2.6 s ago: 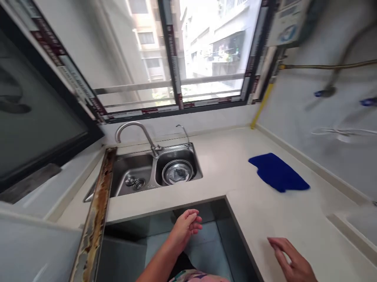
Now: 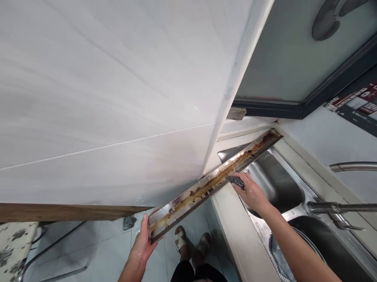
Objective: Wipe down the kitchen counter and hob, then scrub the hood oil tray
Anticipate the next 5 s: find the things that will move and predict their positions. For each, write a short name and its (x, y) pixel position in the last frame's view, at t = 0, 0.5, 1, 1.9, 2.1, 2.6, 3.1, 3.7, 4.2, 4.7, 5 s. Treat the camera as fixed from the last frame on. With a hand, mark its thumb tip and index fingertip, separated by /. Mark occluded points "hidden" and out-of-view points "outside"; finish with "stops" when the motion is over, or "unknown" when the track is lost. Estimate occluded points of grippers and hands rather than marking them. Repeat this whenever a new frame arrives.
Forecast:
steel wool scrubber: (236, 181) (213, 184) (215, 186) (214, 185) (228, 171) (218, 184) (244, 161) (233, 173) (234, 171) (235, 158) (244, 157)
left hand: (150, 213)/(158, 210) (154, 216)/(157, 212) (153, 216)/(156, 212) (200, 204)/(198, 184) (200, 203)/(198, 184) (200, 203)/(198, 184) (200, 203)/(197, 184) (197, 202)/(196, 184) stops
right hand: (235, 184)/(233, 177) (215, 189)/(214, 189) (218, 184)/(219, 183) (216, 184)/(217, 183) (228, 173)/(229, 171) (220, 182)/(221, 181) (242, 164)/(243, 164) (236, 170)/(236, 171) (236, 170)/(235, 171) (237, 160)/(236, 161) (243, 157)/(243, 157)

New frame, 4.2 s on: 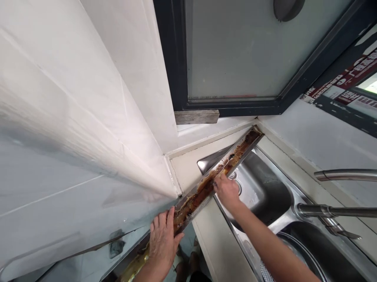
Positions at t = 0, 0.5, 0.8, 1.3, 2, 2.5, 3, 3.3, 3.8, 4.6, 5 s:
long greasy metal oil tray: (188, 206) (187, 205) (186, 207) (187, 212) (186, 214) (185, 215) (185, 216) (187, 215) (187, 215) (186, 214) (187, 211)
steel wool scrubber: (216, 184) (216, 168) (225, 165) (219, 176) (231, 164) (228, 163) (228, 165) (216, 181) (213, 181) (219, 167) (215, 178)
left hand: (175, 232)/(172, 209) (174, 229)/(172, 207) (174, 232)/(172, 207) (170, 243)/(170, 214) (172, 244)/(170, 213) stops
right hand: (217, 183)/(217, 183) (217, 170)/(217, 170) (224, 166)/(225, 165) (219, 178)/(219, 178) (228, 165)/(229, 165) (226, 165)/(226, 164) (226, 166)/(227, 166) (217, 178)/(217, 178) (212, 178)/(211, 179) (219, 166)/(219, 168) (215, 176)/(216, 178)

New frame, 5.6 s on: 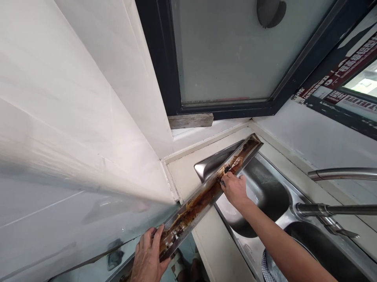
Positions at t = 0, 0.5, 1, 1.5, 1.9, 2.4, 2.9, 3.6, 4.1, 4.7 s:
long greasy metal oil tray: (186, 219) (183, 220) (186, 219) (184, 219) (183, 221) (184, 220) (186, 217) (189, 212) (192, 212) (196, 208)
steel wool scrubber: (224, 183) (240, 164) (233, 172) (225, 179) (229, 176) (241, 171) (234, 174) (249, 154) (249, 154) (247, 157)
left hand: (160, 255)/(162, 227) (156, 259)/(161, 228) (185, 236)/(184, 210) (200, 219)/(196, 195) (201, 221)/(197, 195) (201, 222)/(197, 196) (201, 221)/(196, 195) stops
right hand: (224, 180)/(225, 181) (237, 165)/(237, 166) (233, 172)/(232, 173) (223, 179)/(224, 180) (228, 174)/(229, 174) (239, 171)/(239, 171) (233, 172)/(233, 172) (247, 155)/(246, 155) stops

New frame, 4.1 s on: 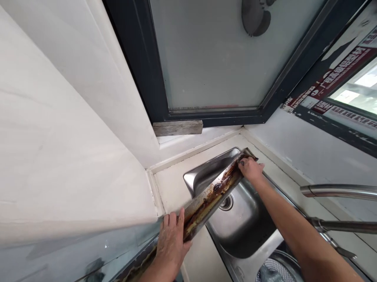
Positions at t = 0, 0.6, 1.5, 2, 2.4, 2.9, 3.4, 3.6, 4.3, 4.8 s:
long greasy metal oil tray: (180, 230) (184, 225) (185, 222) (185, 225) (183, 224) (182, 226) (178, 229) (177, 231) (175, 235) (174, 235)
steel wool scrubber: (242, 163) (240, 166) (246, 161) (234, 175) (229, 176) (224, 179) (227, 179) (223, 182) (233, 176) (220, 189)
right hand: (242, 161)/(242, 163) (240, 162)/(239, 164) (246, 162)/(246, 164) (233, 174)/(234, 175) (230, 172)/(230, 174) (224, 177)/(225, 179) (225, 181)/(225, 180) (224, 182)/(225, 182) (230, 177)/(232, 178) (220, 190)/(220, 190)

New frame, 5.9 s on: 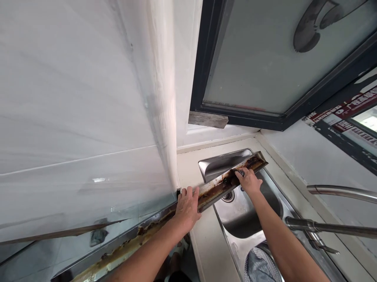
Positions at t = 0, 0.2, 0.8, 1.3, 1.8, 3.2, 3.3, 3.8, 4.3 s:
steel wool scrubber: (241, 173) (244, 169) (250, 173) stops
right hand: (238, 171)/(239, 170) (239, 170)/(242, 166) (229, 182)/(227, 180) (227, 180)/(226, 181) (229, 182)/(227, 178) (226, 184)/(229, 182) (226, 184)/(228, 181) (227, 183)/(227, 182) (225, 182)/(224, 182)

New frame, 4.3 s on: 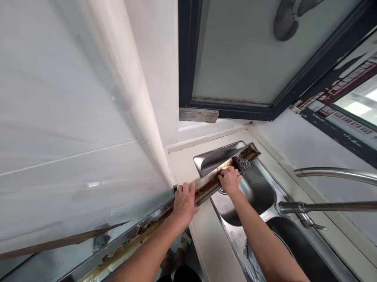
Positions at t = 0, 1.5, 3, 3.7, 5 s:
long greasy metal oil tray: (178, 206) (193, 200) (185, 200) stops
steel wool scrubber: (243, 164) (243, 164) (243, 164) (240, 158) (224, 173)
small dark lump of grease: (221, 174) hidden (221, 198) stops

